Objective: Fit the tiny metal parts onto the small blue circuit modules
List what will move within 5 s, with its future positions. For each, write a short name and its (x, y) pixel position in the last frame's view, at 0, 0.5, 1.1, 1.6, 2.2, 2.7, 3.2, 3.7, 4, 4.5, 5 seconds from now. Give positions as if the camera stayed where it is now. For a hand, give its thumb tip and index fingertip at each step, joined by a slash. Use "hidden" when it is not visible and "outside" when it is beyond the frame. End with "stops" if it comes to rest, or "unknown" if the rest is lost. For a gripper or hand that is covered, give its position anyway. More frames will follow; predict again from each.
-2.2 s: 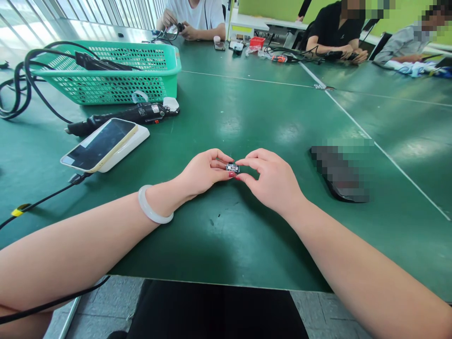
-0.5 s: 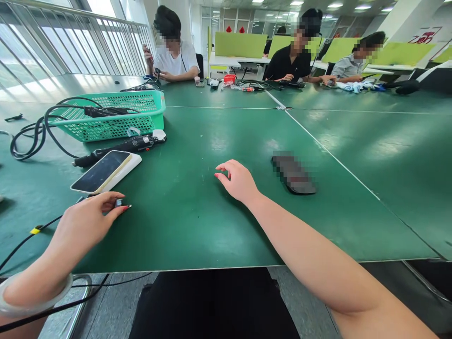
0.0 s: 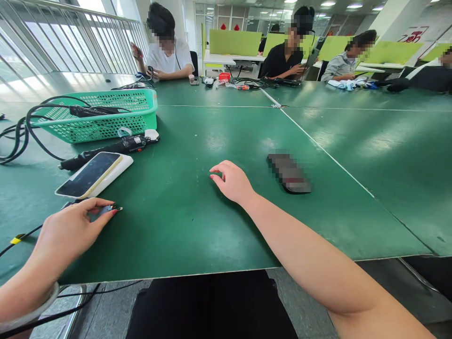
small blue circuit module: (103, 211) (101, 209) (201, 177) (196, 174) (199, 178) (200, 179) (201, 179) (202, 179) (202, 180) (192, 175) (195, 177)
tiny rectangular metal frame: hidden (118, 209) (166, 199) (209, 189) stops
left hand: (115, 209)/(113, 207) (105, 213)/(105, 205) (205, 176)/(206, 177) (198, 172)/(202, 169) (205, 186)/(207, 172) (204, 182)/(209, 175) (205, 186)/(207, 171) (205, 185)/(210, 174) (206, 183)/(209, 176) (197, 177)/(197, 172) (199, 177)/(201, 174)
right hand: (214, 175)/(210, 174) (212, 176)/(209, 176) (216, 177)/(210, 178) (216, 181)/(212, 185) (208, 179)/(202, 179) (208, 179)/(201, 181) (208, 177)/(206, 181) (208, 179)/(207, 183) (205, 180)/(206, 183) (216, 184)/(212, 188) (207, 186)/(207, 189)

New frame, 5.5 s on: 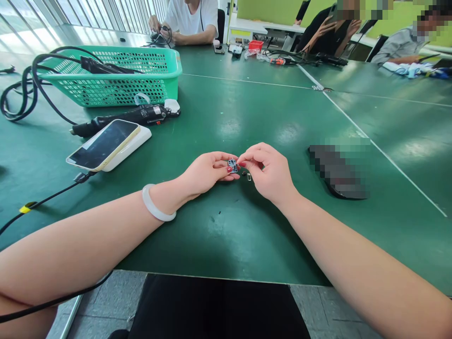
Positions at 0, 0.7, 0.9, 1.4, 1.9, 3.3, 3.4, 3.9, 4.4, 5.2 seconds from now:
left hand: (235, 168)/(240, 163) (228, 163)/(231, 156) (232, 165)/(235, 157) (236, 169)/(238, 163) (238, 175)/(237, 167) (241, 184)/(235, 174) (241, 183)/(235, 174) (235, 168)/(231, 158) (236, 175)/(232, 164) (238, 172)/(230, 164)
right hand: (246, 160)/(236, 165) (250, 163)/(244, 166) (246, 164)/(238, 162) (246, 167)/(235, 165) (244, 166)/(234, 167) (243, 169)/(240, 177) (241, 170)/(239, 177) (246, 172)/(245, 173) (250, 169)/(245, 176) (243, 166)/(235, 169)

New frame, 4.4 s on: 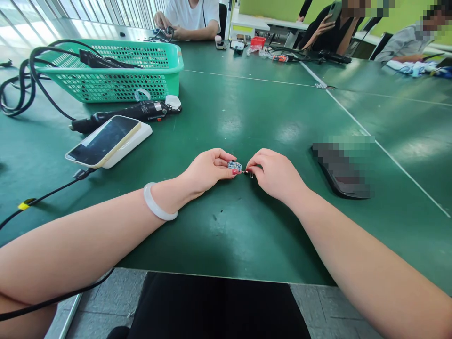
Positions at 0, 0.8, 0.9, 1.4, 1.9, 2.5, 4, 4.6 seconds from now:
right hand: (252, 167)/(247, 174) (245, 164)/(237, 167) (244, 164)/(237, 167) (244, 164)/(243, 166) (248, 169)/(245, 175) (250, 160)/(244, 169) (243, 167)/(237, 168) (245, 167)/(236, 169)

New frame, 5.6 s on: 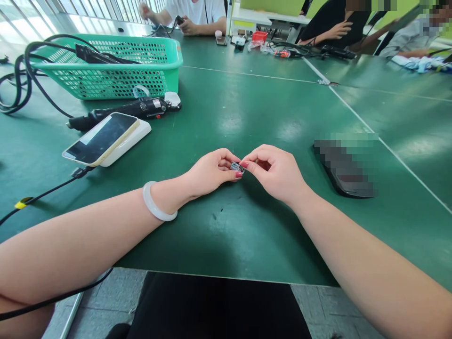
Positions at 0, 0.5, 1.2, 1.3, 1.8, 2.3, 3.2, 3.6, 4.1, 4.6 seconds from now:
tiny rectangular metal frame: (253, 171) (253, 171) (251, 168) (249, 166) hidden hidden (244, 165) (243, 165) (240, 170) (241, 169)
left hand: (243, 174)/(240, 165) (237, 163)/(240, 154) (240, 170)/(243, 157) (239, 170)/(243, 157) (240, 171)/(243, 158) (240, 173)/(242, 161) (238, 173)/(238, 163) (237, 170)/(236, 163) stops
right hand: (244, 162)/(242, 168) (256, 168)/(253, 165) (256, 167)/(252, 171) (256, 166)/(251, 169) (258, 166)/(247, 172) (256, 167)/(248, 172) (250, 166)/(249, 166) (250, 166)/(249, 170) (248, 167)/(239, 171) (251, 166)/(246, 172)

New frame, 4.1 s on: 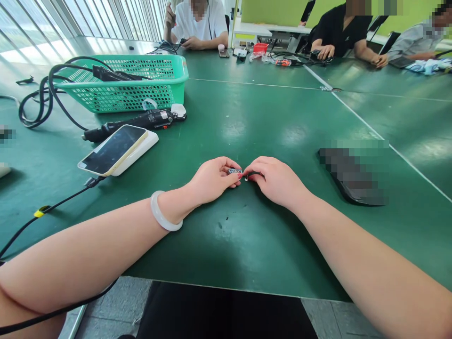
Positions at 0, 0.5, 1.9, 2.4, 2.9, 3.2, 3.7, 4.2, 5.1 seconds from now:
tiny rectangular metal frame: (246, 178) (247, 177) (239, 175) (239, 173) (240, 169) (240, 170) stops

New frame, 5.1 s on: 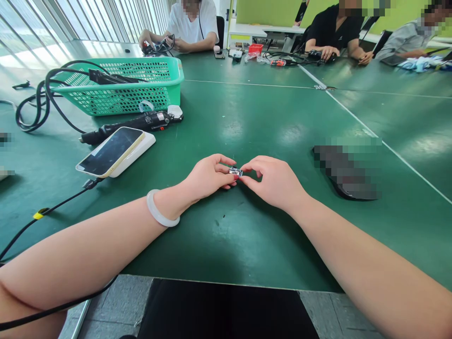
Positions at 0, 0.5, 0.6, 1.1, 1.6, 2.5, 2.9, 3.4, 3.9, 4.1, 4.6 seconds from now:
small blue circuit module: (236, 172) (240, 173) (240, 173) (239, 176) (238, 177) (239, 171) (235, 168) (204, 168) (124, 185) (127, 186) (110, 184)
tiny rectangular metal frame: (236, 172) (241, 173) (241, 173) (239, 176) (238, 177) (238, 171) (236, 168) hidden hidden hidden (129, 188)
left hand: (240, 177)/(235, 167) (233, 174)/(238, 173) (234, 173)/(239, 173) (234, 177)/(236, 177) (234, 177)/(235, 176) (235, 182)/(234, 164) (239, 170)/(237, 165) (213, 173)/(210, 169) (133, 187)/(132, 183) (135, 187)/(134, 186) (120, 186)/(119, 176)
right hand: (242, 176)/(241, 175) (242, 175)/(242, 175) (243, 175)/(242, 175) (242, 178)/(241, 177) (243, 178)/(241, 177) (247, 174)/(244, 172) (238, 174)/(240, 175) (236, 175)/(237, 172) (248, 169)/(245, 171) stops

